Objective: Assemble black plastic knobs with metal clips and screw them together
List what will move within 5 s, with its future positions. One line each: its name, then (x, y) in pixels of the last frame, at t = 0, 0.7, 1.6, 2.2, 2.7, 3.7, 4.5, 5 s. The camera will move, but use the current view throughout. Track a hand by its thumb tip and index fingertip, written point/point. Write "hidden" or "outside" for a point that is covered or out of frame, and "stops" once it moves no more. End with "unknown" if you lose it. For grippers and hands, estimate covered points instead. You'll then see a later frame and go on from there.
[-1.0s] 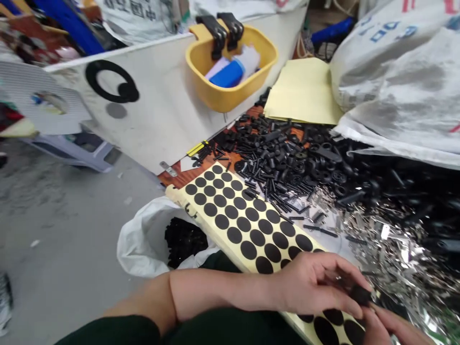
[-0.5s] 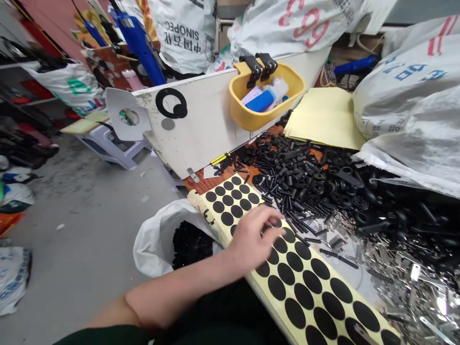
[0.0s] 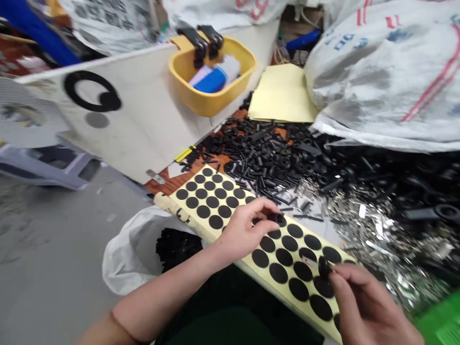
black round cap with metal clip: (324, 267) (347, 280) (332, 281) (326, 273) (327, 279) (330, 284) (331, 284) (324, 284)
short black plastic stem: (276, 218) (322, 271) (318, 275) (312, 270) (314, 274) (317, 277) (317, 279) (311, 277)
left hand: (275, 222)/(279, 215) (325, 270)/(326, 274) (319, 276)/(328, 275) (315, 272)/(312, 272) (320, 278)/(318, 276) (316, 281)/(319, 278) (317, 283)/(317, 284) (314, 282)/(314, 283)
right hand: (341, 274)/(343, 275) (356, 286)/(354, 288) (331, 289)/(336, 275) (323, 287)/(331, 269) (327, 297)/(336, 267) (324, 300)/(332, 270) (328, 293)/(332, 273) (321, 291)/(322, 278)

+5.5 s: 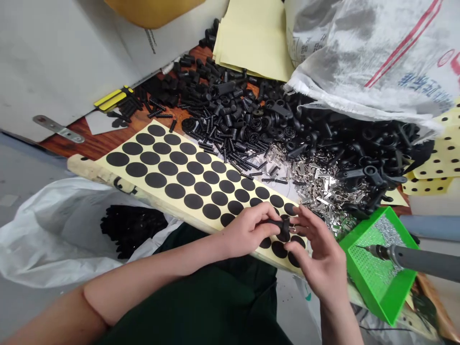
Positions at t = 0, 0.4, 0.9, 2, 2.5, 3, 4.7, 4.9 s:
black round cap with metal clip: (286, 228) (291, 229) (286, 231) (304, 210) (320, 213) (338, 217) hidden (316, 226)
short black plastic stem: (276, 225) (279, 226) (276, 229) (291, 208) (307, 211) (323, 214) hidden (302, 223)
left hand: (279, 228)/(277, 228) (281, 233)/(281, 225) (275, 231)/(273, 237) (299, 223)/(296, 208) (294, 137)/(293, 130) (314, 169)/(305, 178) (308, 148)/(308, 146) (305, 152)/(309, 147)
right hand: (286, 238)/(294, 213) (288, 236)/(290, 219) (283, 232)/(279, 230) (312, 214)/(304, 212) unknown

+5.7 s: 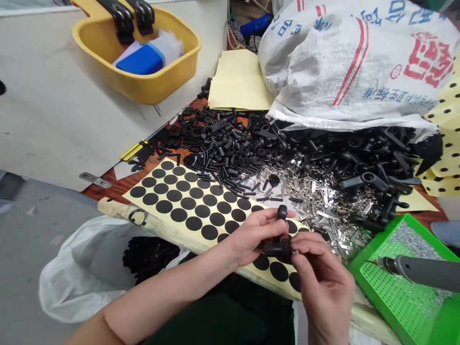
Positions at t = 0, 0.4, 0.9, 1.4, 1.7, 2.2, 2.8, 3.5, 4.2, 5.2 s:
black round cap with metal clip: (287, 249) (311, 236) (306, 229) (305, 229) (303, 233) (312, 247) (313, 248) (308, 253) (327, 266) (351, 259)
short black plastic stem: (273, 249) (299, 232) hidden hidden hidden hidden hidden hidden hidden (368, 283)
black plastic lever knob: (281, 217) (282, 237) (291, 230) (296, 229) (293, 231) (303, 243) (306, 245) (305, 245) (325, 259) (343, 274)
gray electric screwdriver: (433, 273) (433, 273) (433, 273) (433, 273) (433, 273) (433, 273) (433, 273) (433, 273) (433, 273) outside
left hand: (290, 220)/(295, 216) (291, 228)/(292, 223) (297, 237)/(303, 227) (301, 237)/(304, 218) (303, 235)/(305, 218) (309, 251)/(314, 229) (313, 253)/(321, 234) (307, 248)/(317, 240) (337, 267)/(344, 258) (347, 259)/(369, 279)
right hand: (295, 254)/(296, 252) (316, 242)/(319, 241) (311, 236)/(312, 235) (312, 238)/(311, 233) (308, 245)/(312, 237) (314, 244)/(312, 233) (315, 246)/(315, 238) (317, 259)/(319, 245) (330, 277)/(338, 263) outside

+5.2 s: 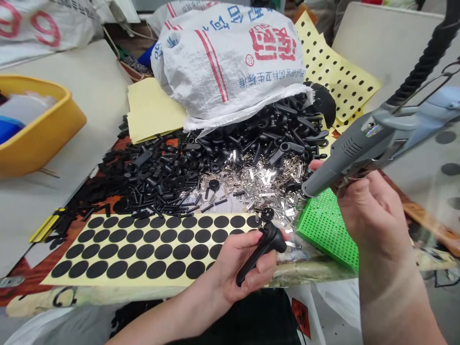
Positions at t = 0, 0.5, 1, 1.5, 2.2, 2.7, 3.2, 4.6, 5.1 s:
black round cap with metal clip: (267, 231) (282, 249) (279, 254) (285, 254) (291, 246) (280, 242) (274, 237) (292, 263) (278, 253)
short black plastic stem: (282, 245) hidden hidden hidden hidden hidden (292, 241) hidden hidden
black plastic lever knob: (262, 249) (282, 241) (278, 247) (284, 248) (288, 244) (284, 249) (276, 251) (285, 258) (277, 246)
gray electric screwdriver: (363, 146) (347, 141) (347, 141) (347, 141) (347, 141) (347, 141) (383, 167) (436, 243) hidden
left hand: (262, 233)/(284, 240) (283, 254)/(292, 225) (288, 254)/(293, 237) (292, 256)/(298, 242) (290, 239)/(299, 232) (280, 237)/(291, 234) (273, 233)/(290, 234) (309, 274)/(306, 254) (286, 262)/(288, 243)
right hand: (359, 174)/(337, 157) (295, 255)/(294, 237) (291, 255)/(292, 239) (301, 257)/(299, 244) (300, 251)/(302, 238) (291, 254)/(297, 240) (417, 175)/(366, 161) (389, 249)/(390, 226) unknown

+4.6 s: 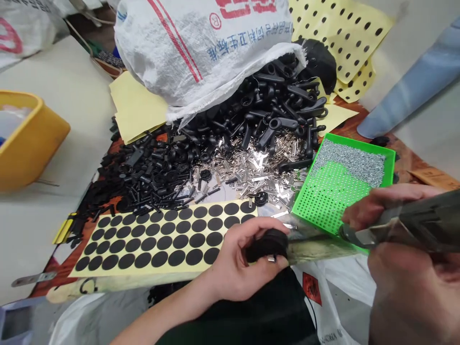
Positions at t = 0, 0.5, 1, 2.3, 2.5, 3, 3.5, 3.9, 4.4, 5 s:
black round cap with metal clip: (273, 249) (256, 241) (278, 224) (315, 208) (316, 208) (317, 210) (321, 212) stops
black plastic lever knob: (266, 244) (255, 233) (275, 224) (308, 209) (308, 210) (309, 211) (312, 213) stops
left hand: (290, 259)/(289, 239) (260, 251)/(269, 229) (298, 234)/(294, 221) (323, 216)/(322, 212) (324, 217)/(324, 214) (324, 224)/(320, 214) (325, 223)/(322, 216) (324, 224)/(321, 218) (325, 223)/(322, 217) (325, 225)/(327, 217)

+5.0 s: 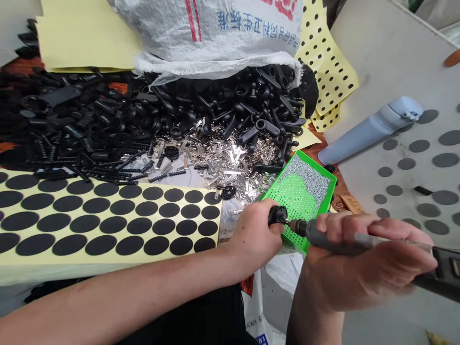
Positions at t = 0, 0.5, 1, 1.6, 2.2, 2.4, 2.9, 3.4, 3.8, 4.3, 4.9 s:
gray electric screwdriver: (399, 254) (422, 261) (418, 262) (404, 251) (409, 220) (410, 213) (406, 209) (401, 210) (406, 216) (393, 225) (385, 218)
left hand: (281, 226)/(283, 219) (282, 225)/(279, 213) (281, 224)/(279, 215) (280, 226)/(281, 220) (289, 223)/(288, 212) (289, 218)/(288, 215) (286, 224)/(288, 222) (284, 223)/(286, 223) stops

